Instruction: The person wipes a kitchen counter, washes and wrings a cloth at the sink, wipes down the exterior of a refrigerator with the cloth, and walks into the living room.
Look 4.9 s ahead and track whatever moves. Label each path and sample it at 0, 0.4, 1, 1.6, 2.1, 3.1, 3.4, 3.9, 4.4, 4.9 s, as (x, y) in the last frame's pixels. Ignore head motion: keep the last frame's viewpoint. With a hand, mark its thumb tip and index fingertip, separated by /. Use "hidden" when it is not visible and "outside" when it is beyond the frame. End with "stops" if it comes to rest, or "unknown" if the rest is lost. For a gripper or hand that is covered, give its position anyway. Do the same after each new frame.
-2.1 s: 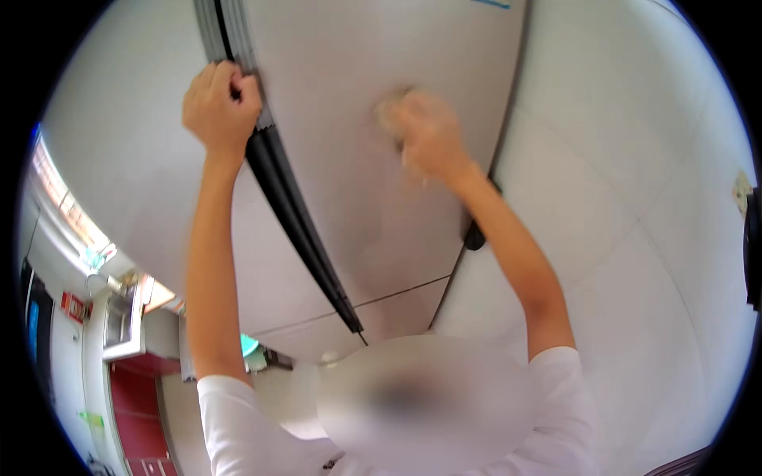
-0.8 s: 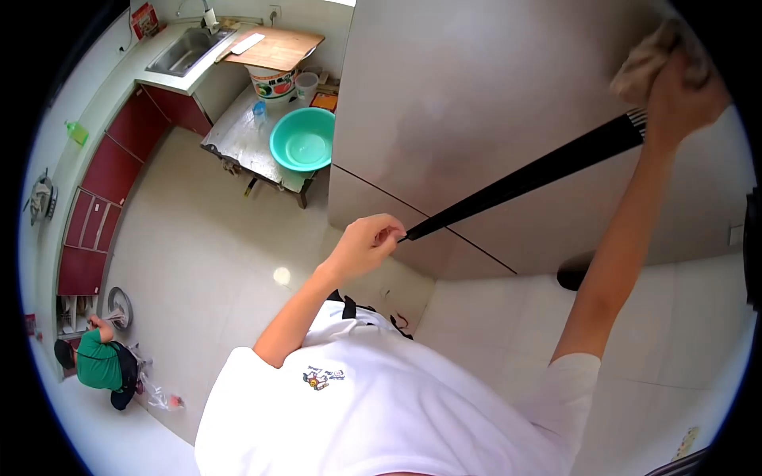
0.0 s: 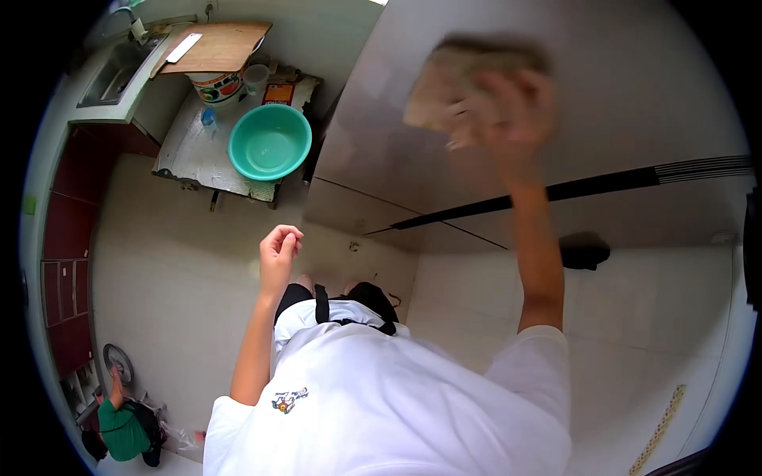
beige cleaning cloth: (464, 86) (481, 112) (480, 189) (406, 205) (455, 211) (440, 226) (439, 208) (559, 185) (537, 83) (563, 47)
left hand: (295, 233)/(302, 236) (374, 187)/(377, 184) (458, 232)/(471, 169) (406, 190)/(400, 181) (440, 190)/(433, 176) (442, 252)/(449, 207) (435, 238)/(445, 206) (400, 184)/(415, 143) (341, 62)/(346, 41) (351, 60)/(361, 44)
right hand: (487, 96)/(492, 80) (480, 112)/(501, 83) (490, 172)/(485, 155) (432, 197)/(417, 184) (457, 226)/(467, 204) (462, 226)/(459, 206) (483, 223)/(504, 197) (560, 177)/(594, 180) (492, 75)/(517, 64) (516, 48)/(533, 38)

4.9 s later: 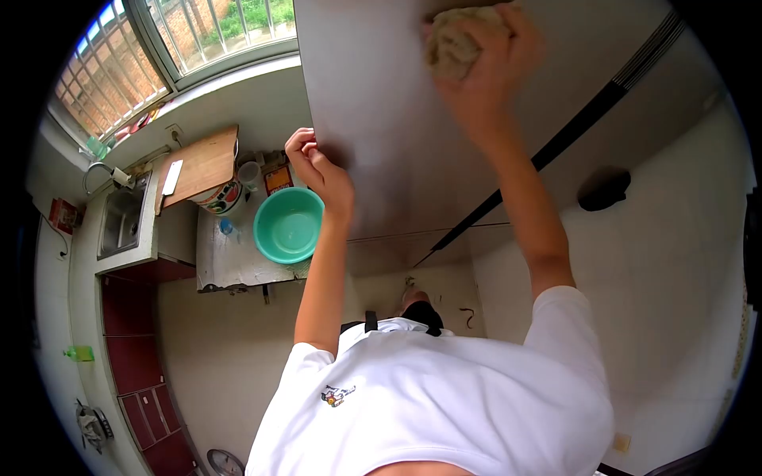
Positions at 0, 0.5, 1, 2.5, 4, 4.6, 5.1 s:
beige cleaning cloth: (458, 40) (406, 138) (353, 163) (293, 56) (400, 188) (398, 180) (343, 213)
left hand: (314, 146)/(313, 129) (313, 149)/(312, 132) (302, 150)/(302, 140) (287, 153)/(292, 144) (290, 154)/(293, 149) (282, 241)/(285, 234) (296, 290)/(297, 286)
right hand: (425, 67)/(429, 54) (389, 144)/(387, 143) (346, 173)/(340, 175) (298, 85)/(274, 83) (392, 186)/(389, 187) (396, 189)/(388, 190) (343, 219)/(332, 220)

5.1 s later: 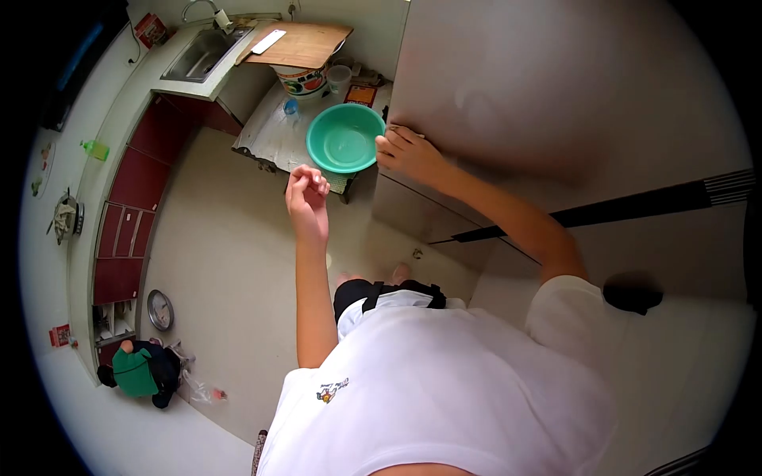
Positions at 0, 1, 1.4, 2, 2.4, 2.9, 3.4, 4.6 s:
beige cleaning cloth: (391, 140) hidden hidden (327, 409) (276, 386) (314, 459) outside outside
left hand: (304, 176)/(307, 173) (363, 209)/(368, 208) (346, 246)/(348, 248) (366, 238)/(358, 237) (434, 324)/(430, 320) (399, 473)/(398, 469) outside outside
right hand: (388, 146)/(377, 139) (636, 108)/(685, 105) (468, 287)/(475, 279) (332, 413)/(331, 413) (282, 390)/(280, 388) (319, 467)/(312, 463) outside outside

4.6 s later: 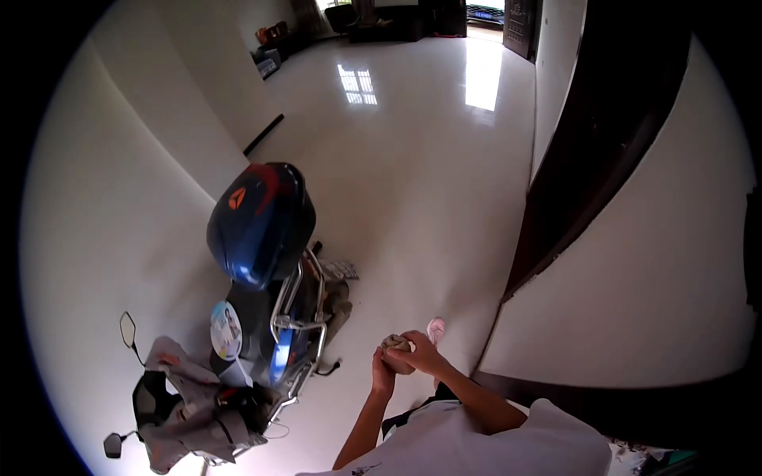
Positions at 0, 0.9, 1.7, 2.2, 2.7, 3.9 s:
beige cleaning cloth: (398, 353) (371, 106) (345, 57) (337, 42) hidden hidden
left hand: (377, 347)/(394, 341) (361, 103)/(372, 100) (380, 159)/(389, 161) (331, 43)/(336, 40) (340, 91)/(343, 93) (293, 75)/(294, 78)
right hand: (388, 354)/(397, 341) (494, 183)/(493, 191) (426, 41)/(420, 42) (415, 81)/(418, 84) (341, 49)/(341, 52) (285, 48)/(285, 50)

